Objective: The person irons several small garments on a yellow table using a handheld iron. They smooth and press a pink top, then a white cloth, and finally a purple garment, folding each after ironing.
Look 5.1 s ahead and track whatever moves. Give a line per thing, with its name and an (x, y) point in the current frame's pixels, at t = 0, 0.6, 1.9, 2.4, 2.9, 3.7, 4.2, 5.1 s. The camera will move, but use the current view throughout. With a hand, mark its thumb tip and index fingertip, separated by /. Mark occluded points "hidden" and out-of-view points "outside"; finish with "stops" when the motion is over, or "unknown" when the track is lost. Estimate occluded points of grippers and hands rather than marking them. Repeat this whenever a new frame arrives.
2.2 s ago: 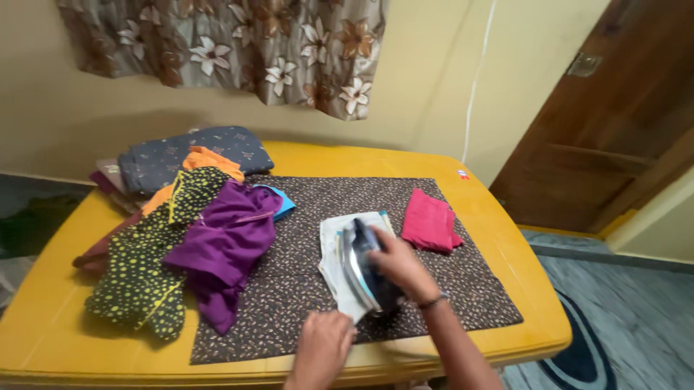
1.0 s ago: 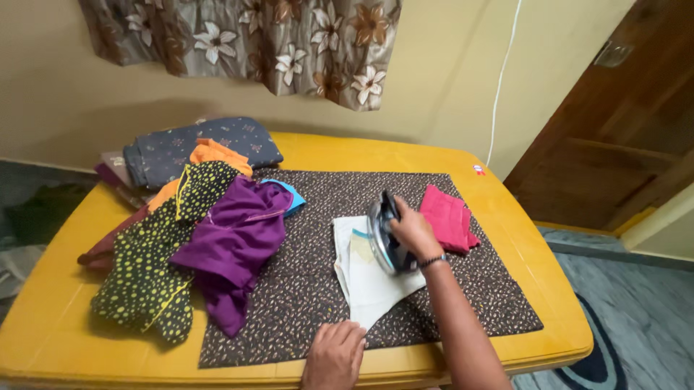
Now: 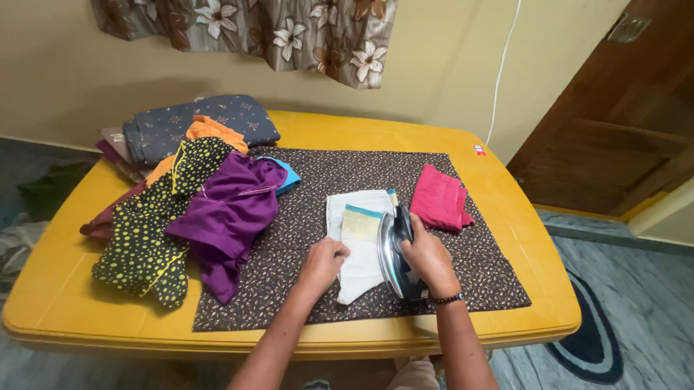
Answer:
black and chrome iron: (401, 256) (401, 254) (402, 255) (399, 255) (353, 222) (378, 215) (445, 272) (457, 273)
white cloth with teal trim: (361, 244) (359, 241) (358, 243) (355, 236) (356, 260) (360, 250) (367, 241) (358, 264)
left hand: (343, 255)/(347, 250) (348, 260)/(345, 258) (322, 236)/(326, 241) (356, 284)/(354, 283) (357, 302)/(351, 303) (358, 306)/(353, 302) (351, 307)/(353, 293) (324, 258)/(317, 234)
right hand: (407, 241)/(414, 212) (407, 242)/(415, 213) (407, 242)/(414, 213) (406, 242)/(408, 211) (355, 210)/(356, 183) (379, 200)/(381, 174) (451, 260)/(453, 230) (378, 277)/(380, 278)

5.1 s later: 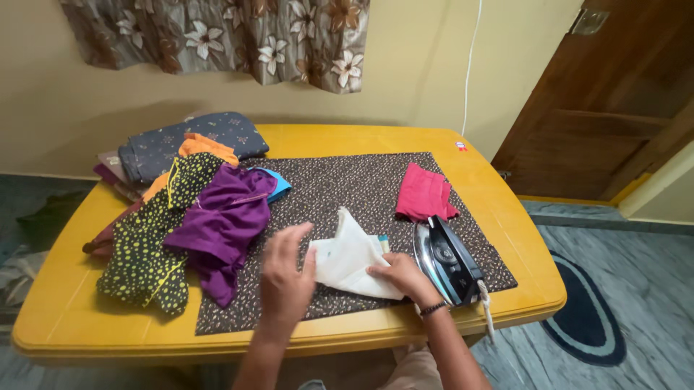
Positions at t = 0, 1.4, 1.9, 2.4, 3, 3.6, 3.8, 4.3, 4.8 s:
black and chrome iron: (447, 261) (345, 262) (354, 257) (370, 255) (433, 288) (435, 288) (436, 288) (433, 278) (345, 266)
white cloth with teal trim: (351, 260) (320, 268) (325, 266) (335, 263) (360, 260) (362, 256) (355, 259) (351, 257) (333, 284)
left hand: (314, 251)/(305, 228) (316, 265)/(307, 260) (310, 265)/(304, 262) (309, 266)/(304, 263) (338, 276)/(335, 258) (343, 250)/(353, 231) (343, 245)/(351, 228) (377, 288)/(370, 257) (328, 282)/(324, 279)
right hand: (371, 270)/(374, 272) (339, 245)/(341, 221) (354, 237)/(357, 215) (372, 236)/(377, 216) (438, 269)/(444, 246) (440, 271)/(445, 248) (440, 272)/(445, 249) (434, 267)/(434, 234) (342, 248)/(337, 217)

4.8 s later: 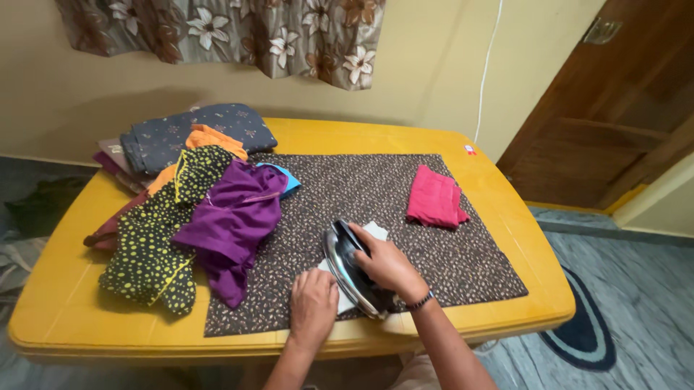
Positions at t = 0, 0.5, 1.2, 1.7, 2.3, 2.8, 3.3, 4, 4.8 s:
black and chrome iron: (356, 270) (355, 247) (386, 255) (394, 247) (477, 298) (494, 296) (500, 286) (508, 270) (470, 292)
white cloth with teal trim: (343, 288) (338, 272) (349, 264) (357, 271) (376, 279) (378, 273) (434, 184) (444, 192) (441, 207)
left hand: (338, 285)/(333, 283) (337, 283)/(333, 281) (337, 286)/(333, 284) (337, 286)/(331, 283) (332, 263)/(327, 253) (353, 257)/(353, 247) (389, 172)/(393, 161) (448, 206)/(445, 191) (294, 225)/(269, 186)
right hand: (354, 252)/(350, 219) (363, 237)/(363, 206) (392, 246)/(393, 214) (395, 230)/(395, 203) (466, 274)/(465, 243) (472, 272)/(473, 242) (469, 271)/(471, 240) (474, 270)/(475, 240) (468, 268)/(471, 238)

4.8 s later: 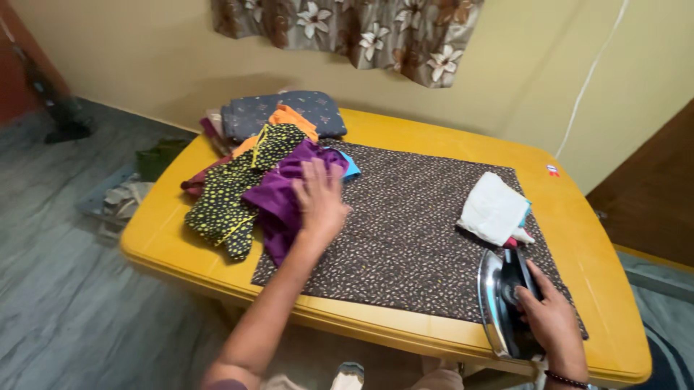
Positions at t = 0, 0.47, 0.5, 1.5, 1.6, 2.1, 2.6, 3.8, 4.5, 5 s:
black and chrome iron: (509, 304) (498, 303) (497, 302) (524, 297) stops
purple blouse: (287, 195) (377, 253) (376, 254) (386, 279) (386, 278) (381, 276) (394, 227) (389, 257) (392, 248) (412, 248)
left hand: (348, 208)/(333, 167) (420, 337)/(423, 308) (430, 357)/(435, 322) (247, 258)/(247, 245) (251, 257)/(252, 242) (316, 285)/(314, 270) (271, 195)/(257, 186) (344, 268)/(341, 248) (333, 235)/(340, 225) (297, 197)/(299, 186)
right hand: (519, 290)/(529, 261) (526, 281)/(542, 264) (531, 281)/(547, 264) (459, 339)/(445, 321) (463, 335)/(449, 315) (437, 235)/(427, 215) (515, 169)/(516, 155) (431, 293)/(438, 285) (486, 282)/(486, 269) (565, 245)/(565, 233)

